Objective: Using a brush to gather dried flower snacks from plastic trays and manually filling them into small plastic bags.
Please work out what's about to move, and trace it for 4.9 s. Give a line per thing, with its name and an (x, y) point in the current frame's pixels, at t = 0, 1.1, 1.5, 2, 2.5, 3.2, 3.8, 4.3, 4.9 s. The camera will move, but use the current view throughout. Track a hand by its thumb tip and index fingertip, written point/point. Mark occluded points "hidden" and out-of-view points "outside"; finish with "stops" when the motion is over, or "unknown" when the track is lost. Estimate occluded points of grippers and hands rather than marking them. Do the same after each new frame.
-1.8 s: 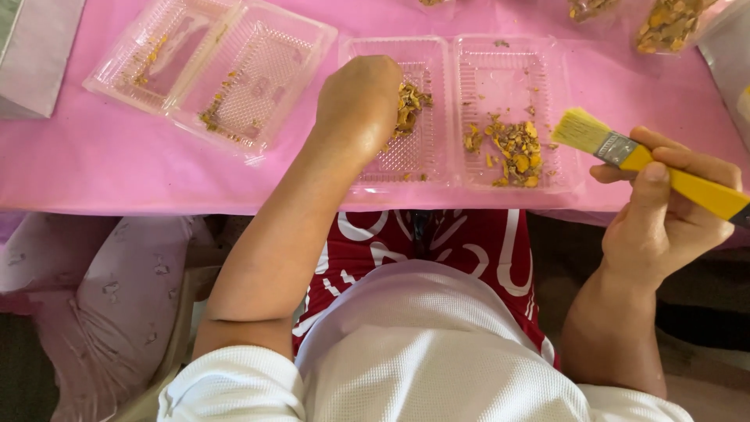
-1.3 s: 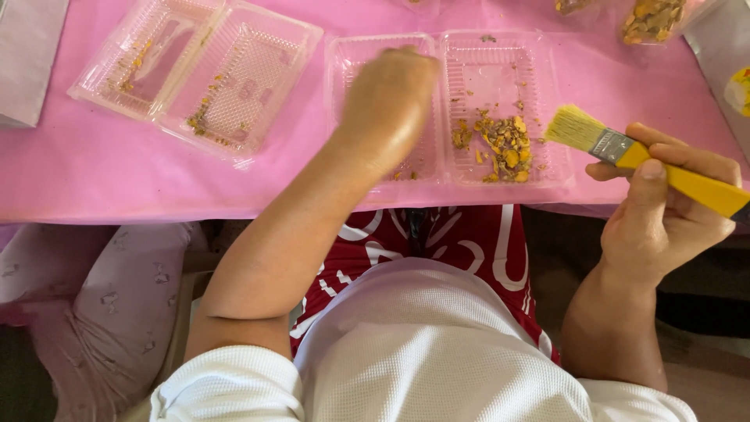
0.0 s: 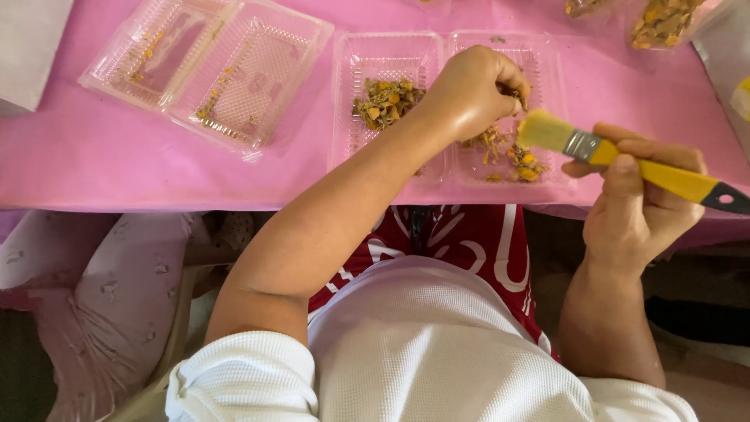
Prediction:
yellow paintbrush: (627, 159) (631, 163) (630, 165) (612, 161) (616, 159) (612, 161) (634, 147) (593, 159) (594, 158)
bunch of dried flowers: (525, 162) (525, 162) (525, 162) (525, 162) (531, 162) (529, 153) (506, 107) (487, 108) (494, 95)
left hand: (522, 110)/(530, 110) (363, 92)/(388, 102) (461, 140)/(471, 163) (497, 150)/(498, 166) (502, 154)/(504, 162) (519, 180)/(514, 188) (513, 109)/(518, 115) (508, 100)/(517, 94) (508, 91)/(517, 75)
right hand: (624, 158)/(629, 147) (629, 156)/(629, 153) (617, 154)/(622, 150) (608, 159)/(614, 152) (616, 160)/(620, 146) (609, 161)/(616, 149) (630, 153)/(641, 138) (589, 155)/(592, 143) (594, 157)/(602, 142)

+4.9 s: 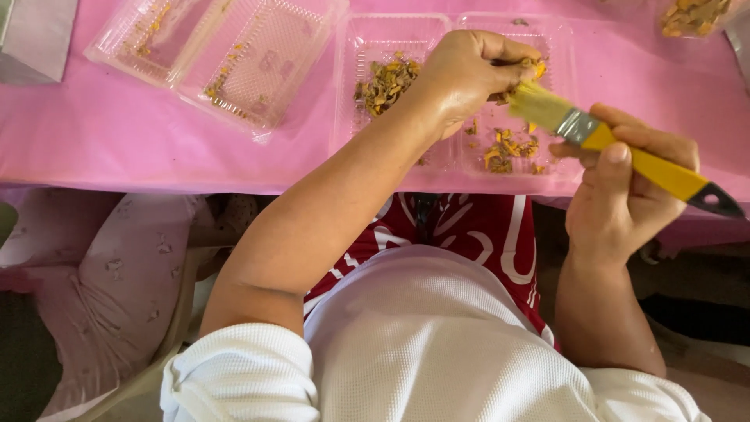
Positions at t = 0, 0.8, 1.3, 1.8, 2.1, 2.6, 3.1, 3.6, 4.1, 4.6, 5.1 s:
yellow paintbrush: (619, 149) (619, 149) (615, 150) (630, 149) (637, 145) (635, 145) (634, 144) (635, 145) (658, 139) (639, 158) (634, 155)
bunch of dried flowers: (524, 77) (425, 69) (415, 74) stops
left hand: (529, 77)/(539, 60) (432, 63)/(429, 68) (447, 97)/(453, 125) (509, 138)/(507, 150) (530, 151)/(505, 166) (531, 152)/(525, 158) (521, 159)/(506, 170) (512, 155)/(512, 146) (527, 119)/(530, 136) (535, 81)/(541, 67) (436, 63)/(443, 64)
right hand: (620, 148)/(629, 133) (613, 143)/(621, 138) (607, 145)/(617, 139) (628, 145)/(634, 136) (635, 141)/(642, 129) (633, 140)/(640, 131) (633, 141)/(638, 132) (633, 140)/(639, 131) (658, 137)/(667, 127) (629, 165)/(640, 147) (631, 151)/(636, 142)

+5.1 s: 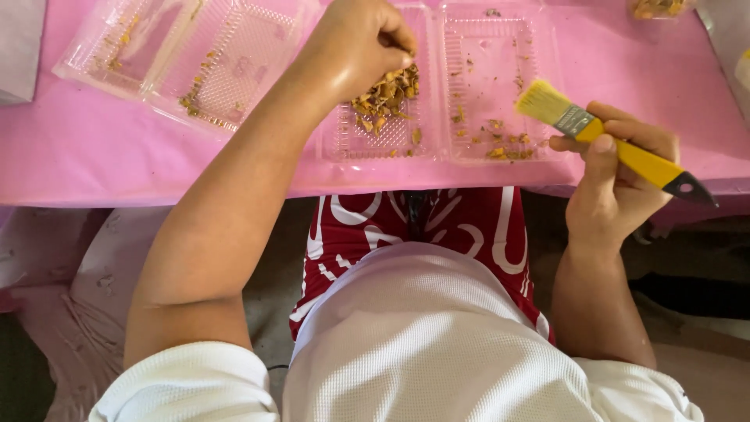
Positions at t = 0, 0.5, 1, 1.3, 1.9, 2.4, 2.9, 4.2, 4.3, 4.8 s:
yellow paintbrush: (609, 141) (592, 140) (573, 145) (573, 142) (572, 142) (593, 117) (566, 116) stops
left hand: (409, 58)/(416, 60) (432, 79)/(424, 90) (461, 129)/(472, 131) (467, 135)/(470, 136) (482, 127)/(483, 142) (466, 110)/(485, 120) (493, 101)/(500, 98) (514, 158)/(519, 151) (512, 155)/(511, 150) (494, 138)/(476, 151)
right hand: (606, 136)/(611, 127) (584, 138)/(592, 128) (562, 140)/(572, 130) (562, 139)/(571, 130) (561, 138)/(572, 128) (577, 119)/(582, 108) (552, 124)/(553, 113) (560, 125)/(558, 109) (560, 127)/(557, 111) (563, 135)/(556, 113)

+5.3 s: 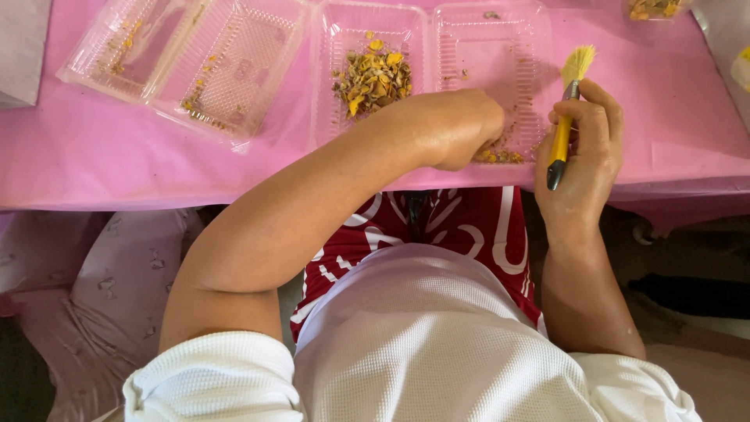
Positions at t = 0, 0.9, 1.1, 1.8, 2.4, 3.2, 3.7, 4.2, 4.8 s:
yellow paintbrush: (565, 117) (564, 118) (564, 118) (564, 118) (564, 117) (564, 119) (570, 118) (602, 139) (549, 150)
left hand: (451, 150)/(481, 154) (506, 132)/(498, 144) (480, 138)/(485, 153) (491, 130)/(486, 150) (495, 143)/(489, 159) (488, 147)/(471, 160) (495, 145)/(497, 152) (499, 83)/(511, 63) (453, 67)/(462, 46)
right hand: (560, 135)/(553, 115) (561, 138)/(552, 115) (560, 136)/(553, 115) (560, 136)/(551, 115) (559, 134)/(552, 117) (557, 134)/(554, 115) (562, 131)/(561, 113) (585, 150)/(593, 139) (537, 155)/(537, 147)

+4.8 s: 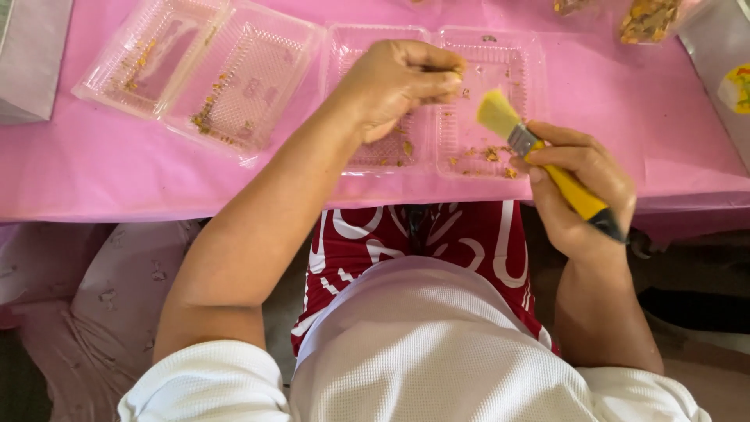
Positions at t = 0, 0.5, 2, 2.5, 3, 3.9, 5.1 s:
yellow paintbrush: (545, 164) (517, 174) (536, 86) stops
clear plastic clamshell tray: (434, 102) (434, 102) (477, 107) (470, 106) stops
small clear plastic bag: hidden hidden hidden hidden hidden (481, 122) (464, 112)
left hand: (453, 85)/(461, 65) (378, 83)/(393, 81) (392, 127)/(387, 122) (353, 118)/(378, 97) (504, 215)/(514, 122) (420, 118)/(469, 64) (500, 83)/(543, 51)
right hand: (533, 168)/(534, 161) (504, 187)/(500, 170) unknown

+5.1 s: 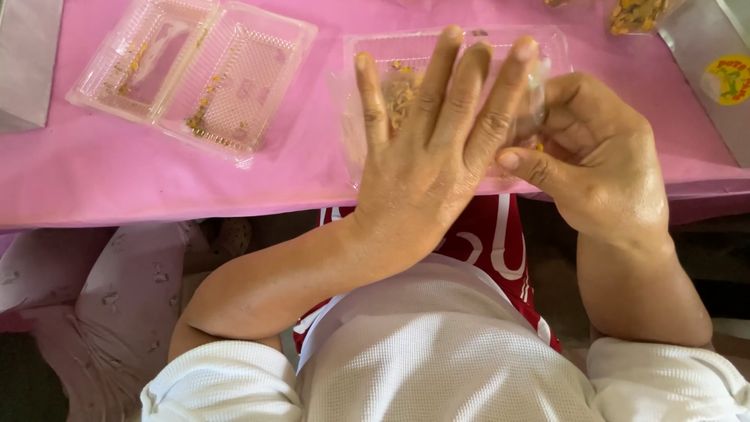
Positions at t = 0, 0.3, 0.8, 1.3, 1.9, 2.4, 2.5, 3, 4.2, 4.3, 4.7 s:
small clear plastic bag: (451, 111) (443, 107) (383, 108) (289, 126) (296, 113) (334, 95) (345, 90) (393, 81) (399, 75) (407, 76) (408, 81)
bunch of dried flowers: (402, 94) (402, 94) (402, 94) (402, 94) (392, 105) (409, 60) (415, 50) (407, 47) (400, 69) (407, 69) (406, 81)
left hand: (487, 81)/(524, 50) (486, 88)/(515, 47) (438, 91)/(456, 56) (304, 118)/(334, 48) (365, 152)/(315, 28) unknown
right hand: (503, 157)/(526, 117) (499, 154)/(502, 134) (490, 191)/(456, 101) (431, 139)/(409, 108) (418, 113)/(385, 101) (412, 77)/(395, 64) (421, 64)/(437, 55) (420, 56)/(432, 51) unknown

